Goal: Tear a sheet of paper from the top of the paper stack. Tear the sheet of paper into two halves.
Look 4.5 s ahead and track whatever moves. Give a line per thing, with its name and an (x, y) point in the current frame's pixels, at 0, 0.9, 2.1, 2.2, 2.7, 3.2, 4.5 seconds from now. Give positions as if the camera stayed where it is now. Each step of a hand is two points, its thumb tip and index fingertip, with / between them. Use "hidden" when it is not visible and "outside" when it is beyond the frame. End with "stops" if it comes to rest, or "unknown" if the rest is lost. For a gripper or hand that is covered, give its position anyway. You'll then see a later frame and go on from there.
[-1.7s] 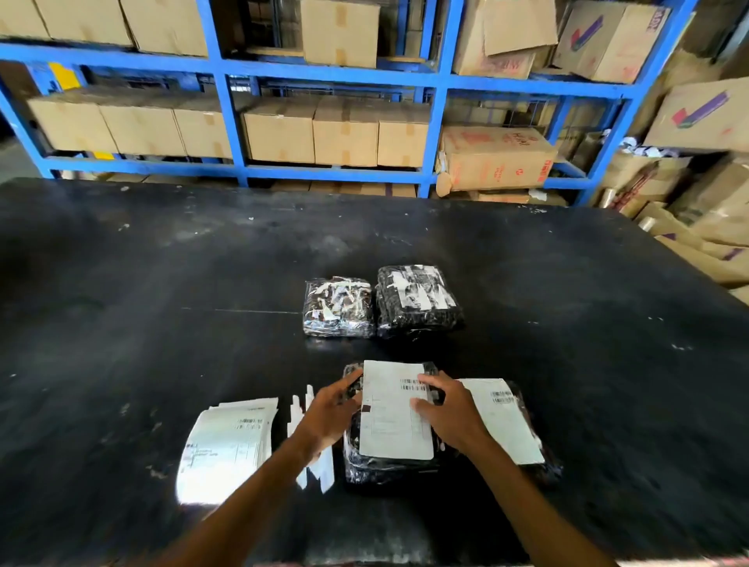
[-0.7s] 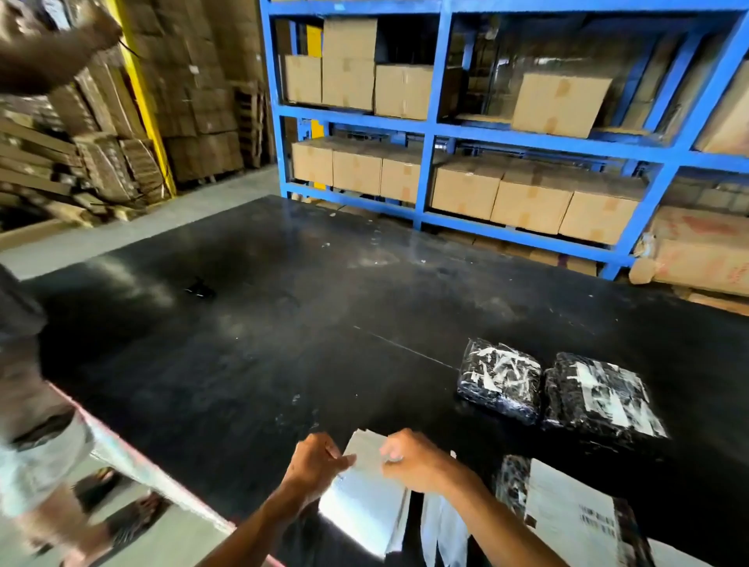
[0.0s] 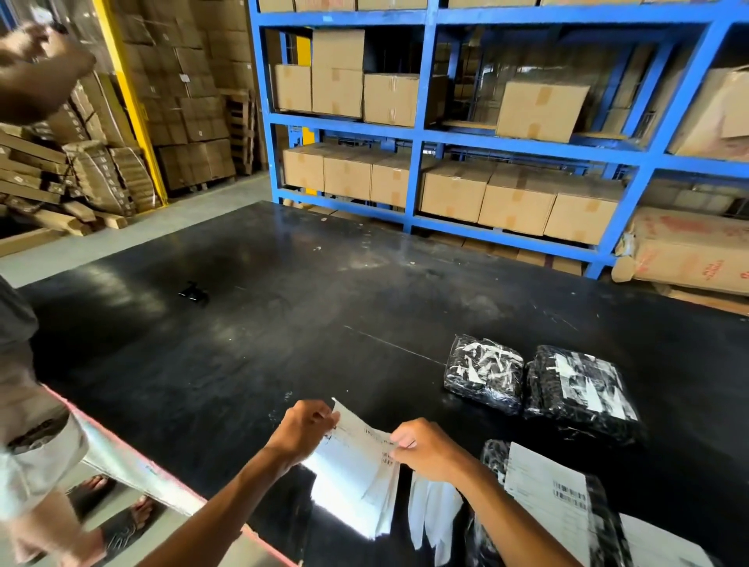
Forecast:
white shipping label: (351, 456) (390, 377) (435, 323) (426, 309) (375, 340) (404, 268) outside
white label backing paper: hidden hidden hidden hidden (475, 275) (422, 449) (496, 481)
left hand: (339, 414)/(333, 431) (363, 333)/(370, 348) (413, 298)/(410, 316) (399, 305)/(395, 320) (339, 324)/(340, 336) (380, 289)/(391, 302) (699, 440)/(711, 462)
right hand: (393, 450)/(390, 439) (424, 405)/(417, 409) (438, 306)/(438, 311) (453, 302)/(453, 305) (510, 283)/(512, 291) (435, 458)/(436, 468) outside/(729, 476)

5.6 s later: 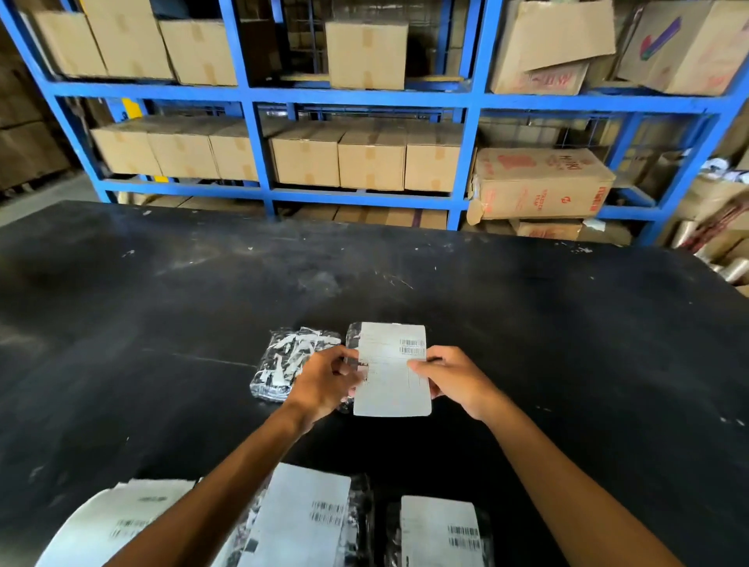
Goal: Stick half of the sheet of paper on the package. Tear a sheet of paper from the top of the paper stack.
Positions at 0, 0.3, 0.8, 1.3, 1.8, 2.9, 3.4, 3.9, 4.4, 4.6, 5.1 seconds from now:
black plastic-wrapped package: (353, 345) (353, 345) (383, 359) (384, 360) (396, 360) (457, 533) stops
white shipping label: (392, 369) (392, 347) (388, 354) (387, 356) (402, 350) (464, 531) stops
white shipping label: (111, 524) (111, 524) (111, 524) (111, 524) (111, 524) (111, 524) (111, 524) (130, 549) (105, 509) (93, 441) (91, 395)
left hand: (363, 371)/(362, 361) (367, 351)/(362, 338) (361, 352)/(358, 337) (365, 349)/(352, 330) (370, 338)/(356, 362) (363, 505)/(362, 522) (81, 497)/(75, 508) (79, 520)/(60, 536) (37, 471)/(41, 483) (20, 404)/(31, 420) (31, 342)/(48, 361)
right hand: (410, 363)/(409, 368) (405, 339)/(414, 347) (397, 348)/(416, 328) (397, 356)/(418, 328) (419, 356)/(442, 330) (426, 491)/(441, 443) (128, 477)/(148, 458) (122, 496)/(140, 484) (106, 458)/(137, 478) (88, 423)/(87, 448) (63, 436)/(58, 436)

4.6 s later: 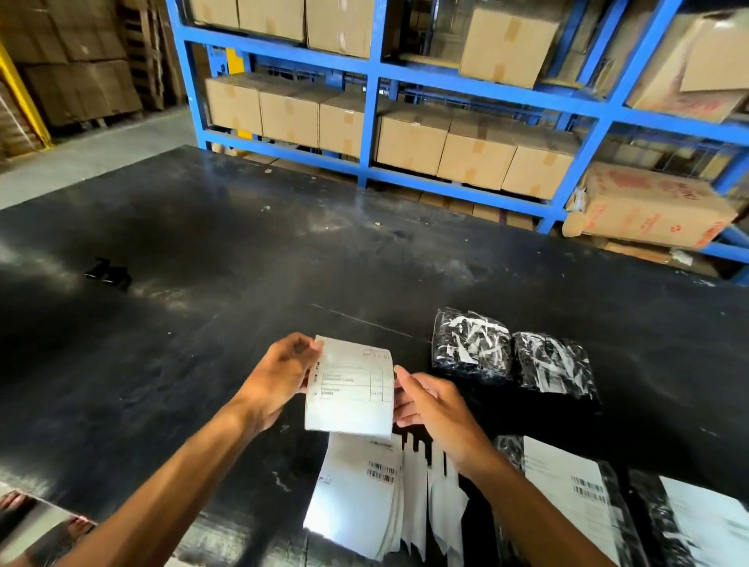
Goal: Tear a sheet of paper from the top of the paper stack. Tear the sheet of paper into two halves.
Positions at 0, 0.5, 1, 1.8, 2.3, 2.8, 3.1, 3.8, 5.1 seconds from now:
white shipping label: (350, 387) (370, 346) (390, 361) (413, 372) (363, 336) (365, 323) (413, 332) (488, 347) (468, 344)
white label backing paper: hidden hidden hidden hidden (457, 319) (454, 403) (426, 491) (394, 473) (394, 473)
left hand: (319, 343)/(324, 359) (345, 289)/(347, 308) (391, 308)/(386, 304) (405, 334)/(411, 336) (329, 335)/(327, 349) (362, 306)/(367, 311) (392, 318)/(398, 324) (487, 336)/(485, 342) (463, 326)/(460, 311)
right hand: (398, 373)/(383, 394) (427, 383)/(413, 382) (431, 369)/(418, 363) (427, 342)/(414, 345) (528, 286)/(539, 298) (487, 377)/(485, 391) (446, 468)/(447, 482) (520, 313)/(502, 343) (495, 335)/(500, 340)

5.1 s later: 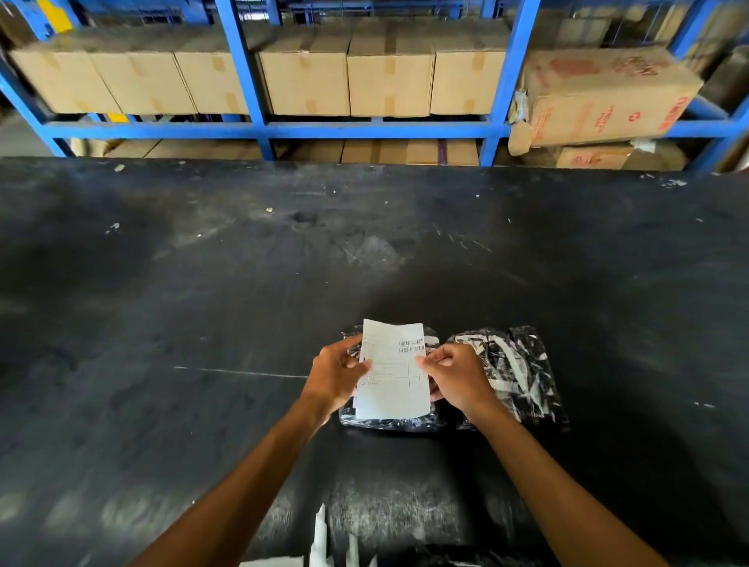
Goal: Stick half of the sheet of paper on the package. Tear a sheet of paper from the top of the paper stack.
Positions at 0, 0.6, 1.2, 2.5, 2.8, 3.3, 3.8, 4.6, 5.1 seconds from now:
black plastic-wrapped package: (390, 381) (390, 381) (389, 378) outside outside outside stops
white shipping label: (392, 369) (396, 372) (394, 375) outside outside outside stops
white shipping label: outside outside outside outside outside outside outside outside (96, 561)
left hand: (371, 362)/(368, 335) (373, 364)/(368, 340) (375, 354)/(352, 374) outside outside outside outside outside outside
right hand: (419, 359)/(426, 365) (415, 358)/(429, 367) (421, 349)/(439, 357) outside outside outside outside outside outside

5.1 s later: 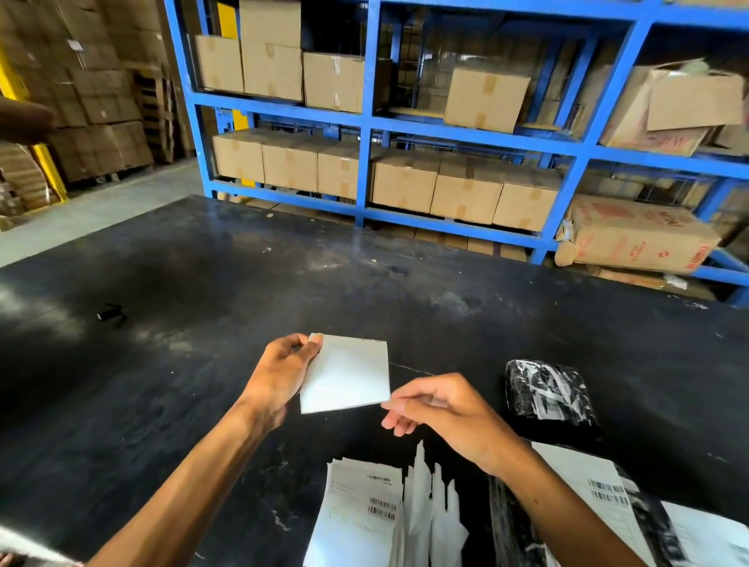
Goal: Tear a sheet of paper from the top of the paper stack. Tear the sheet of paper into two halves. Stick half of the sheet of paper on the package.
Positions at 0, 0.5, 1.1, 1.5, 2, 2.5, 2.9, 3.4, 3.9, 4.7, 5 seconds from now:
white shipping label: (345, 374) (348, 374) (380, 365) (394, 419) (338, 375) (359, 356) (407, 329) (555, 319) (592, 340) (563, 378) (558, 386)
white label backing paper: hidden hidden hidden hidden (434, 334) (427, 479) (435, 522) (460, 493) hidden hidden hidden
left hand: (318, 332)/(323, 354) (324, 334)/(327, 357) (374, 359)/(379, 369) (363, 367)/(373, 378) (297, 381)/(296, 397) (338, 331)/(342, 342) (373, 338)/(387, 339) (506, 338)/(510, 337) (568, 313)/(569, 331) (541, 371)/(532, 361) (541, 383)/(532, 367)
right hand: (394, 404)/(381, 407) (393, 386)/(380, 394) (387, 376)/(374, 381) (383, 376)/(370, 382) (493, 305)/(484, 307) (451, 456)/(460, 471) (449, 502)/(447, 483) (552, 319)/(542, 323) (592, 335)/(580, 326) (579, 386)/(574, 378) (572, 396)/(573, 384)

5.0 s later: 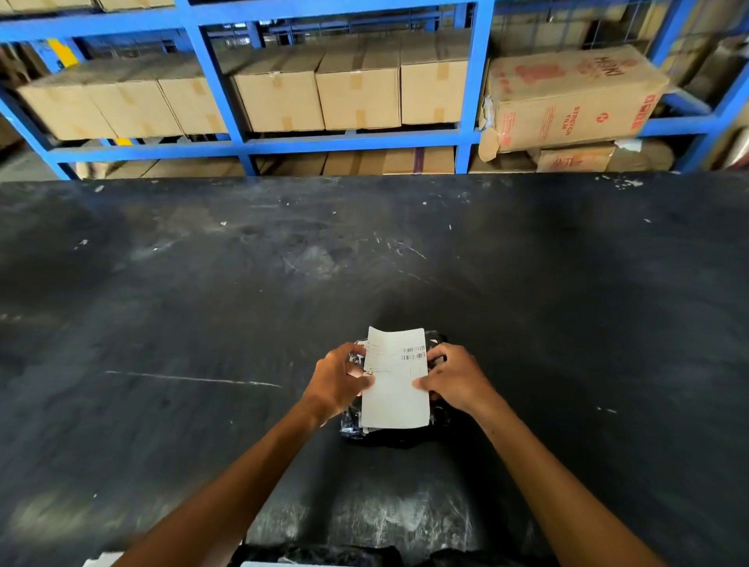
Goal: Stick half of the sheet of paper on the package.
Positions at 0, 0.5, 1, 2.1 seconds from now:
black plastic-wrapped package: (394, 389) (394, 387) (397, 384) outside
white shipping label: (396, 378) (395, 380) (395, 380) outside
left hand: (373, 379)/(367, 356) (375, 377)/(364, 350) (388, 417)/(366, 350) outside/(466, 510)
right hand: (417, 386)/(423, 365) (415, 384)/(427, 352) (408, 409)/(422, 339) outside/(610, 513)

